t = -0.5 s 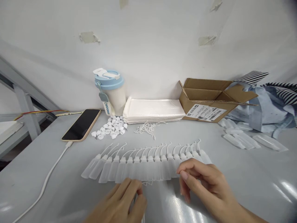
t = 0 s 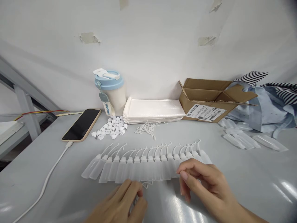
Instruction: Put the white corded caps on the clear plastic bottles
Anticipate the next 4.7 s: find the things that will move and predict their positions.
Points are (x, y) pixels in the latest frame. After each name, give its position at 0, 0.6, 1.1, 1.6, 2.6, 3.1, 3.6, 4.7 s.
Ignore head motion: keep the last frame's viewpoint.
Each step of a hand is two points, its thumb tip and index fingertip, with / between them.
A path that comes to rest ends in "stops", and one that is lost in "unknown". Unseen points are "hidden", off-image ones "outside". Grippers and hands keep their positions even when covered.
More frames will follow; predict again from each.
clear plastic bottle: hidden hidden hidden hidden (237, 138) (209, 139) (179, 202) (182, 200)
white corded cap: hidden hidden hidden (145, 123) (123, 133) (127, 149) (156, 196) (165, 199)
right hand: (181, 171)/(179, 182) (201, 138)/(198, 143) (237, 118)/(233, 120) (236, 121)/(231, 121) (228, 140)/(225, 134) (211, 144)/(208, 140) (183, 212)/(191, 214) (185, 209)/(191, 204)

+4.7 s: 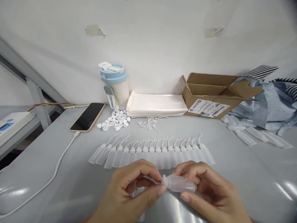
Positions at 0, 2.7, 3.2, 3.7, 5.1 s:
clear plastic bottle: (180, 184) hidden hidden (175, 196) (169, 197)
white corded cap: (164, 181) (168, 195) (167, 195) (167, 190) hidden
left hand: (162, 186)/(161, 186) (170, 206)/(169, 195) (167, 203)/(168, 199) (166, 200)/(170, 181) unknown

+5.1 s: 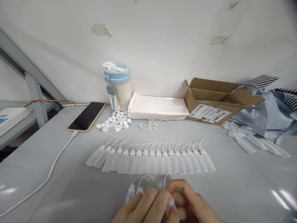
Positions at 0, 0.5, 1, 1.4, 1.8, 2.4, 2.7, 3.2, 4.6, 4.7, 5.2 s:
clear plastic bottle: (170, 205) (162, 211) (154, 217) outside (151, 222) (150, 210) (148, 211) (148, 210) (146, 207) stops
right hand: outside/(163, 196) outside/(172, 208) (177, 194)/(186, 217) (177, 199)/outside (178, 197)/(190, 221) (173, 214)/outside (176, 217)/outside (188, 188)/(192, 200) (237, 139)/(238, 137) (237, 138)/(237, 137) (236, 134)/(239, 134)

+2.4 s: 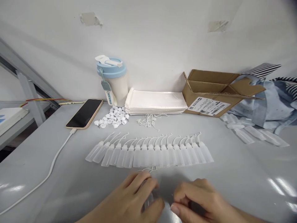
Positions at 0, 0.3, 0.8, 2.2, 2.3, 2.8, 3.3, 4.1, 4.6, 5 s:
white corded cap: hidden hidden hidden hidden hidden (139, 120) (129, 123) (123, 117) (118, 122) (114, 127)
left hand: (151, 205)/(156, 206) (147, 202)/(151, 210) (152, 214)/(153, 218) (145, 124)/(145, 118) (144, 124)/(145, 118) (139, 120)/(137, 122) (129, 125)/(131, 128) (121, 119)/(121, 119) unknown
right hand: (171, 203)/(181, 217) (174, 206)/(180, 220) (185, 179)/(189, 190) (236, 131)/(237, 129) (236, 130)/(236, 129) (235, 126)/(238, 126) (239, 120)/(242, 124) (237, 123)/(237, 123) (244, 124)/(239, 122) (249, 129)/(235, 124)

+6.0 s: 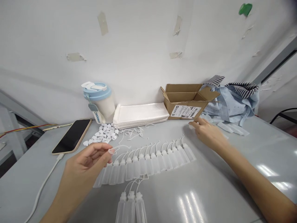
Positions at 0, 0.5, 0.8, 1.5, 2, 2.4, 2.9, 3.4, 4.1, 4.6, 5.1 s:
clear plastic bottle: (195, 126) (163, 179) (157, 200) (164, 174) (162, 177) (165, 174) (164, 182) (162, 199) (160, 195) (155, 202) (151, 207)
white corded cap: (113, 151) (138, 168) (149, 187) (156, 170) (160, 173) (161, 168) (160, 172) (159, 179) (158, 177) hidden hidden
left hand: (113, 150)/(111, 149) (137, 167)/(136, 171) (142, 185)/(150, 189) (143, 197)/(156, 174) (144, 198)/(164, 181) (146, 193)/(158, 176) (144, 191)/(152, 171) (151, 201)/(160, 179) (152, 199)/(158, 181) unknown
right hand: (200, 128)/(190, 126) (168, 184)/(165, 179) (163, 212)/(154, 197) (167, 181)/(161, 169) (166, 184)/(158, 169) (163, 179)/(162, 171) (165, 178)/(159, 174) (162, 183)/(152, 182) (162, 190)/(147, 186) (198, 129)/(193, 126) (199, 125)/(198, 125)

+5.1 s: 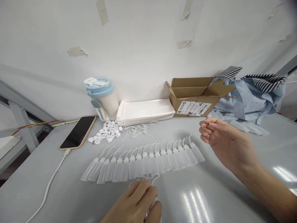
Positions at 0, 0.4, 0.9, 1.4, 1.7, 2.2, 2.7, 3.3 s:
left hand: (148, 203)/(154, 211) (154, 208)/(155, 208) (155, 212)/(156, 202) (136, 177)/(139, 155) (121, 151)/(125, 137) (128, 151)/(129, 144) (127, 151)/(128, 146) (127, 150)/(129, 143)
right hand: (210, 123)/(208, 123) (209, 123)/(208, 123) (211, 118)/(213, 120) (210, 117)/(210, 118) (216, 119)/(208, 116) (220, 124)/(220, 122) (218, 126)/(215, 127) (221, 129)/(217, 129)

